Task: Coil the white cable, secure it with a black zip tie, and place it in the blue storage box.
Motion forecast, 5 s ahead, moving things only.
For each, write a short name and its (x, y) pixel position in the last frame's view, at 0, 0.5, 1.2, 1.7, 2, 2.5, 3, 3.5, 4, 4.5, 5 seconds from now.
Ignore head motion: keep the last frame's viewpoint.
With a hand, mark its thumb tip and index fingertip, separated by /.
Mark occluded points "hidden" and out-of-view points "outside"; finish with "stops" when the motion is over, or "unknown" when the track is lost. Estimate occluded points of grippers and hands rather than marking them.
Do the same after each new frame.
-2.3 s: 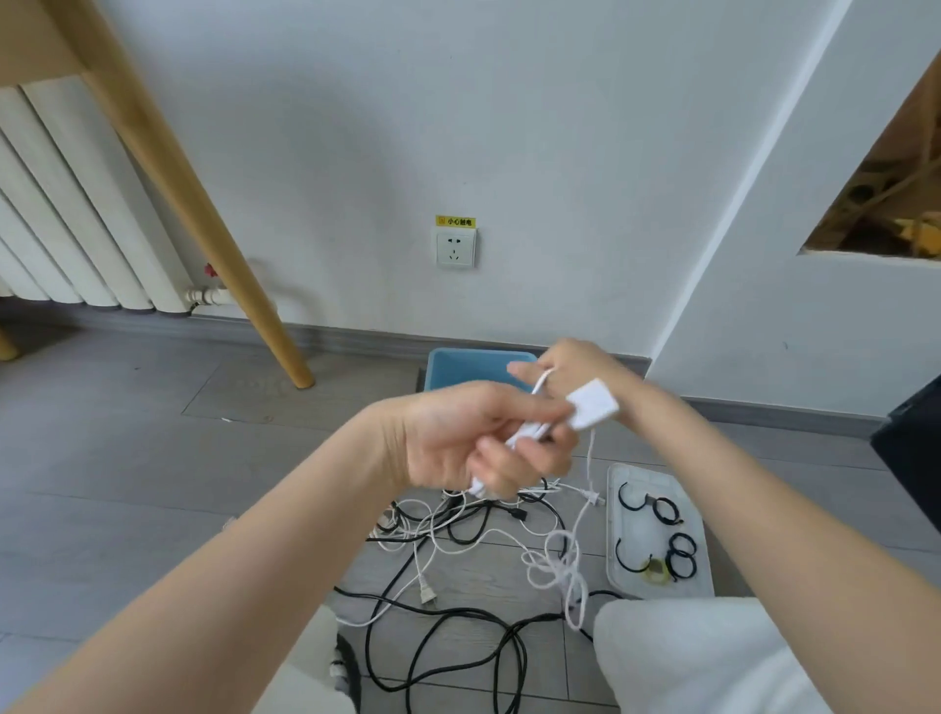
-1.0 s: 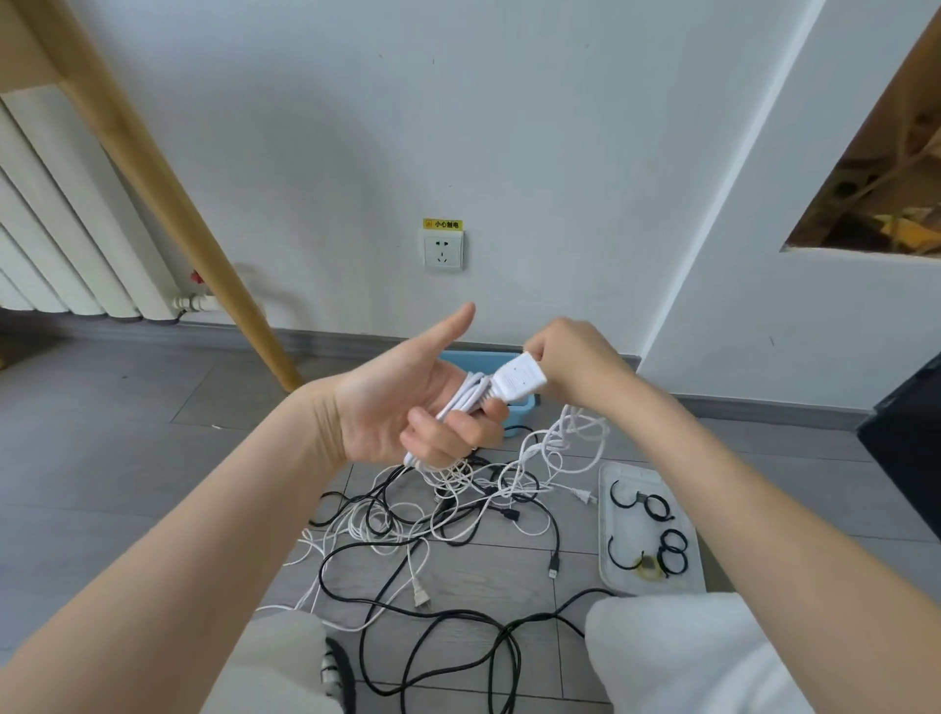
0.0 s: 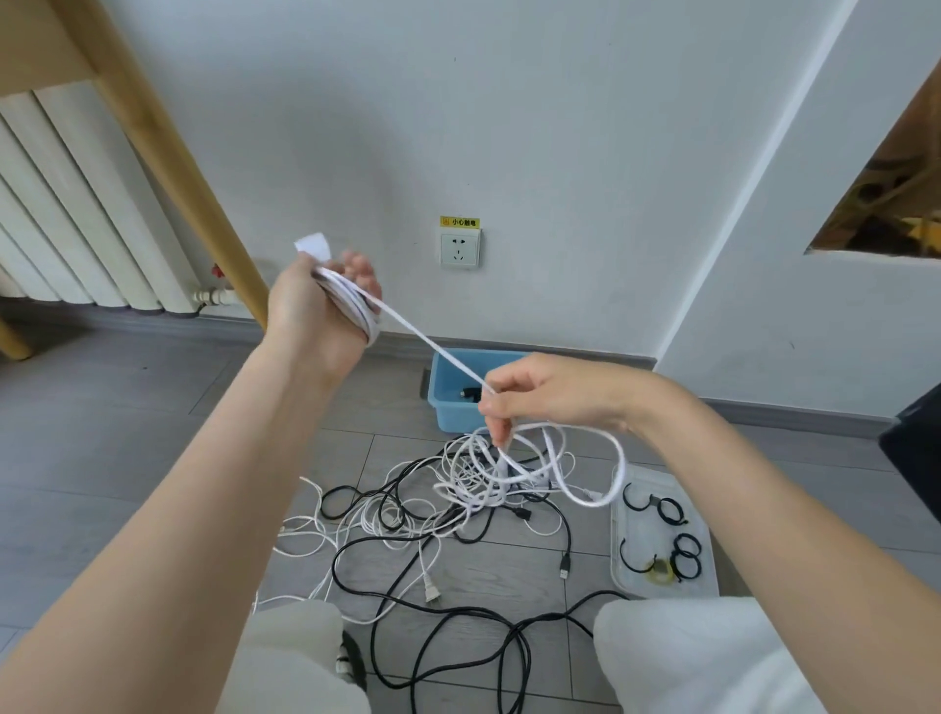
white extension cable: (350, 299) (448, 370) (251, 281) (431, 290) (477, 380) (427, 363) (430, 339) (473, 401) (379, 293) (494, 420) (374, 326)
left hand: (328, 258)/(330, 265) (478, 396)/(426, 390) (295, 250)/(289, 296) (472, 245)/(485, 230) (543, 344)/(552, 395) (445, 307)/(454, 336) (471, 268)/(484, 287) (491, 308)/(506, 376) (327, 227)/(386, 228) (536, 331)/(531, 425) (323, 275)/(371, 291)
right hand: (477, 409)/(492, 430) (581, 294)/(583, 296) (586, 400)/(595, 379) (461, 370)/(460, 397) (490, 415)/(549, 418) (529, 301)/(528, 324) (445, 414)/(522, 450) (555, 307)/(611, 320) (464, 411)/(504, 430) (511, 364)/(585, 356) (483, 435)/(523, 469)

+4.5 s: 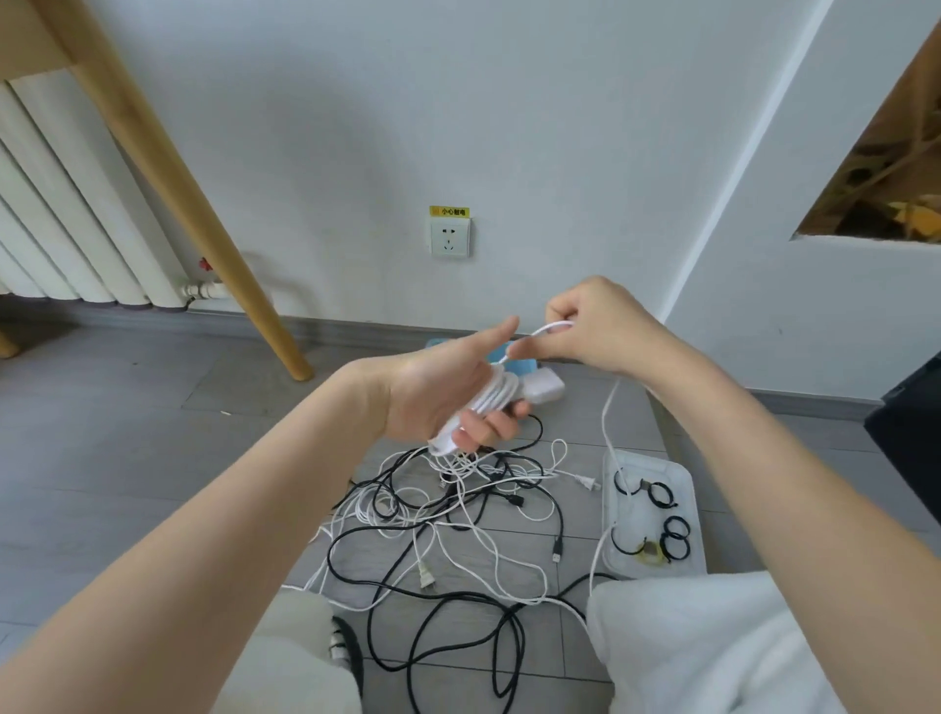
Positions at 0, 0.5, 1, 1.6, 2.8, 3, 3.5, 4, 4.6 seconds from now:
white extension cable: (482, 406) (362, 315) (515, 448) (405, 363) (367, 331) (401, 312) (432, 382) (341, 305) (457, 405)
left hand: (522, 318)/(518, 410) (310, 266)/(359, 281) (548, 360)/(545, 473) (364, 297)/(422, 326) (305, 278)/(349, 270) (370, 226)/(428, 260) (416, 297)/(464, 355) (276, 259)/(324, 265) (463, 317)/(491, 396)
right hand: (499, 352)/(571, 342) (471, 421)/(511, 453) (517, 400)/(579, 400) (515, 332)/(567, 367) (484, 390)/(504, 426) (475, 428)/(528, 459) (500, 313)/(527, 349) (484, 441)/(540, 466) (513, 338)/(568, 354)

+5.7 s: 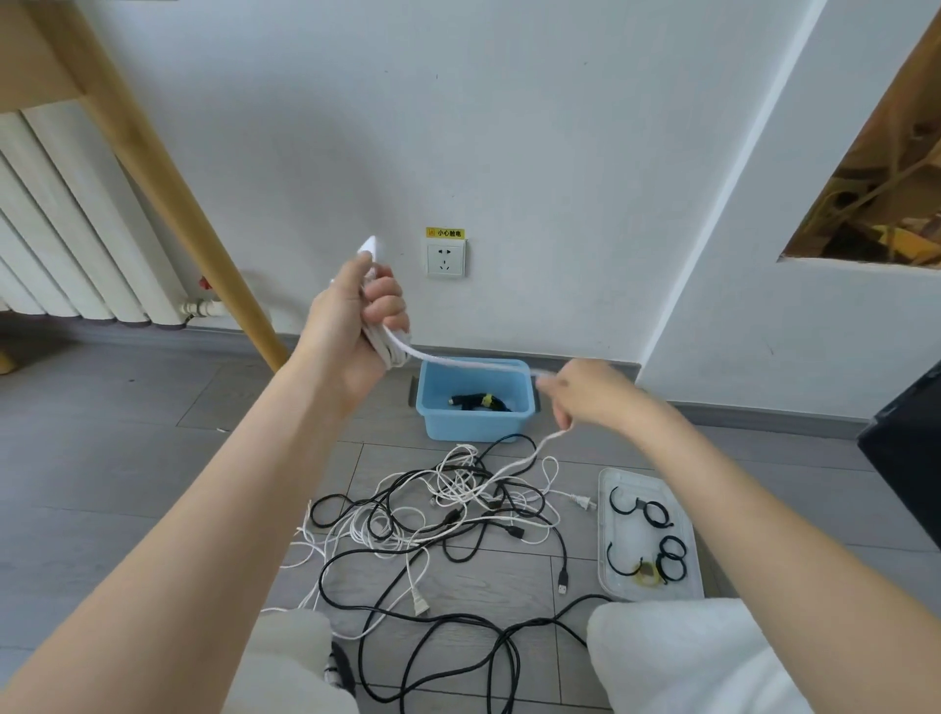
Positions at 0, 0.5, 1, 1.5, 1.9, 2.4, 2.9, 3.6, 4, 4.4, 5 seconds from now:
white extension cable: (382, 333) (408, 353) (417, 328) (452, 399) (426, 338) (472, 375) (484, 333) (428, 371) (427, 327) (428, 344) (412, 325)
left hand: (378, 252)/(382, 272) (428, 285)/(429, 300) (400, 263)/(435, 282) (458, 311)/(489, 387) (374, 268)/(423, 304) (491, 267)/(535, 382) (516, 235)/(530, 361) (413, 303)/(462, 339) (401, 248)/(446, 271) (419, 269)/(462, 305) (382, 253)/(440, 272)
right hand: (541, 378)/(559, 414) (512, 294)/(501, 315) (434, 413)/(492, 440) (503, 315)/(516, 346) (463, 385)/(457, 420) (499, 427)/(528, 433) (503, 218)/(532, 241) (463, 407)/(453, 433) (531, 467)/(539, 481) (568, 134)/(534, 126) (469, 428)/(506, 462)

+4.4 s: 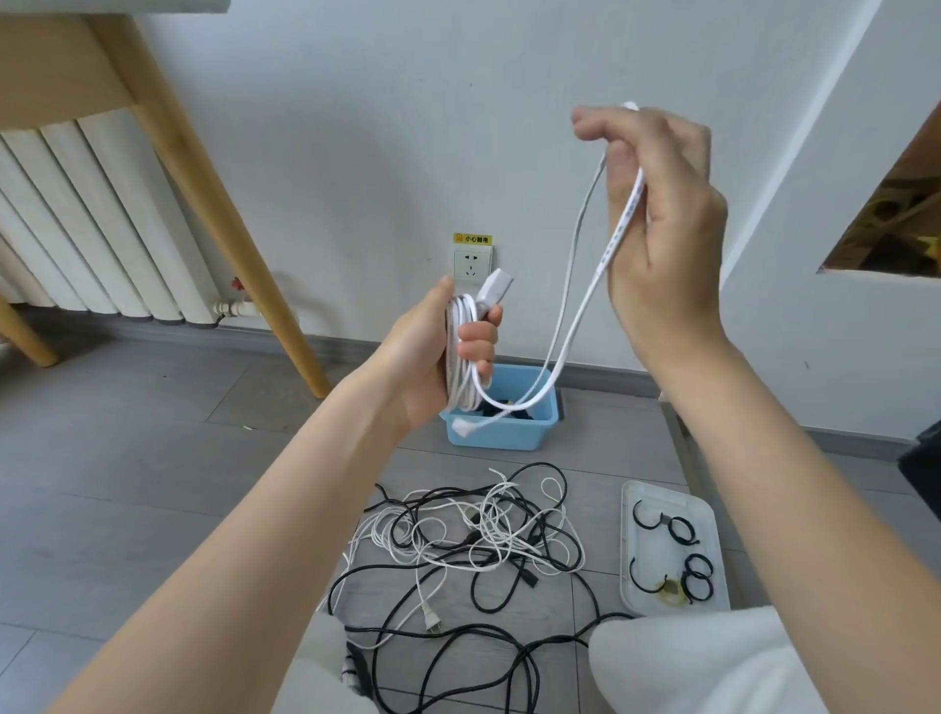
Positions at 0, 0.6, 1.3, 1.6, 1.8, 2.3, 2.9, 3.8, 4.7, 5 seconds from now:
white extension cable: (463, 353) (446, 333) (442, 379) (432, 343) (481, 387) (469, 418) (468, 386) (473, 410) (508, 406) (542, 406)
left hand: (454, 277)/(498, 314) (418, 260)/(477, 281) (423, 304)/(471, 334) (383, 271)/(458, 291) (493, 277)/(552, 388) (484, 333)/(508, 413) (509, 295)/(508, 341) (517, 413)/(510, 418) (537, 361)/(539, 373) (548, 398)/(561, 394)
right hand: (618, 145)/(581, 136) (499, 438)/(536, 474) (504, 346)/(564, 376) (472, 407)/(532, 447) (460, 456)/(511, 460) (520, 351)/(532, 392) (471, 440)/(547, 467) (514, 401)/(497, 380) (486, 342)/(476, 354) (521, 326)/(550, 365)

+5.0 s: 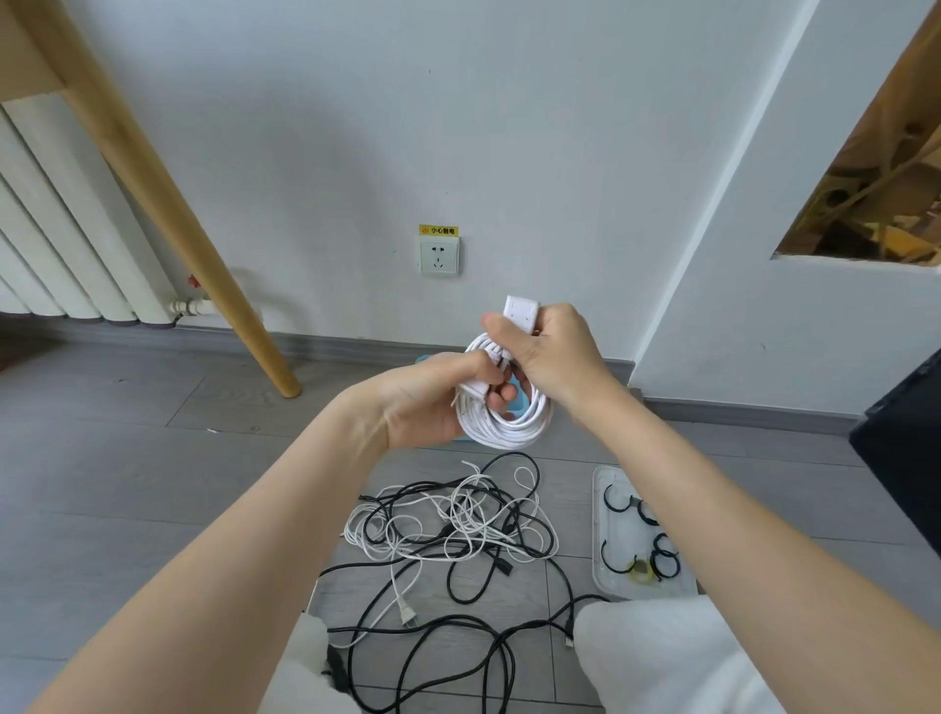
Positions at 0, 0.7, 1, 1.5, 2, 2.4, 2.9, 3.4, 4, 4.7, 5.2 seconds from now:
white extension cable: (501, 395) (537, 441) (531, 499) (539, 520) (528, 517) (531, 514) (546, 510) (544, 509) (576, 516) (574, 507) (535, 503)
black looped cable tie: (648, 512) (648, 512) (648, 512) (648, 512) (648, 512) (648, 512) (648, 512) (648, 512) (648, 512) (601, 458) (554, 476)
black curved cable tie: (612, 564) (612, 564) (612, 564) (602, 553) (562, 494) (621, 560) stops
yellow cable tie: (641, 571) (641, 571) (641, 571) (641, 571) (641, 571) (641, 571) (613, 538) (588, 507) (629, 522) stops
left hand: (506, 386)/(518, 381) (545, 434)/(542, 439) (542, 493)/(537, 494) (544, 514)/(544, 514) (532, 509)/(536, 515) (534, 507)/(534, 510) (549, 502)/(551, 505) (544, 501)/(547, 503) (577, 508)/(577, 510) (573, 500)/(576, 501) (542, 496)/(543, 493)
right hand: (480, 315)/(509, 353) (537, 408)/(545, 412) (557, 462)/(553, 477) (609, 552)/(613, 556) (567, 493)/(568, 497) (613, 521)/(618, 528) (566, 540)/(568, 534) (597, 515)/(596, 515) (648, 522)/(639, 521) (604, 454)/(610, 448) (567, 470)/(567, 473)

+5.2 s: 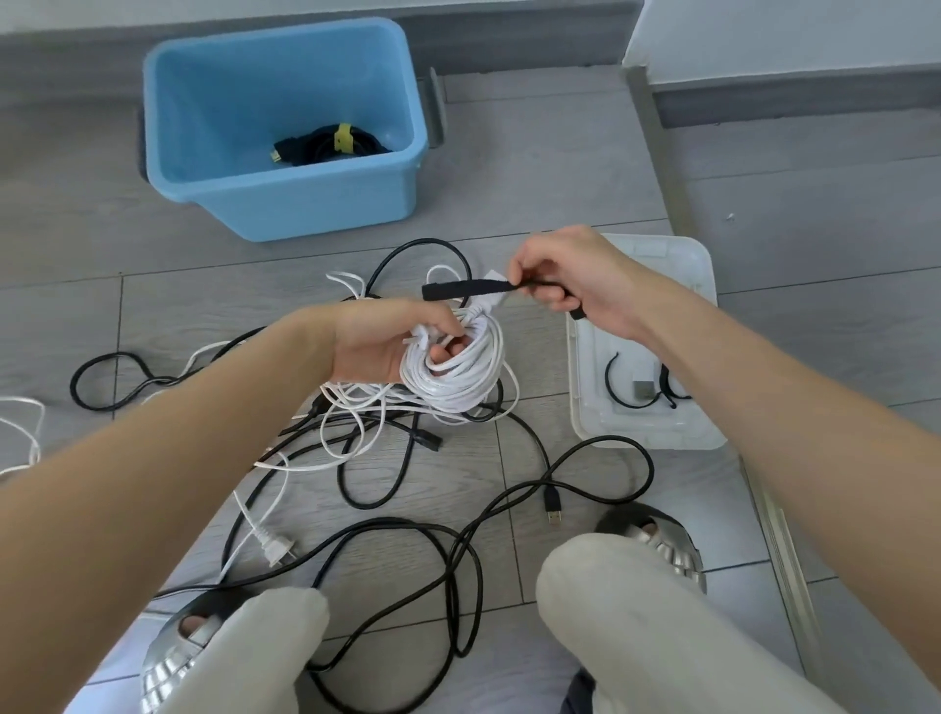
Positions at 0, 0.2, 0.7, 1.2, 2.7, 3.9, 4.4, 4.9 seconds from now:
white extension cable: (453, 364) (440, 373) (419, 392) (429, 395) (430, 386) (442, 373) stops
black looped cable tie: (493, 287) (453, 304) (457, 335) (467, 337) (471, 326) (465, 307) (474, 308) (473, 305)
left hand: (469, 341)/(467, 344) (461, 357)/(459, 361) (449, 303)/(450, 382) (450, 387)/(441, 388) (459, 361)/(463, 373) (448, 358)/(460, 354) (461, 354)/(461, 342) (454, 359)/(455, 345)
right hand: (518, 274)/(517, 285) (462, 304)/(494, 291) (463, 329)/(471, 315) (453, 330)/(458, 313) (457, 334)/(469, 321) (445, 314)/(455, 306) (446, 325)/(457, 318) (445, 320)/(461, 317)

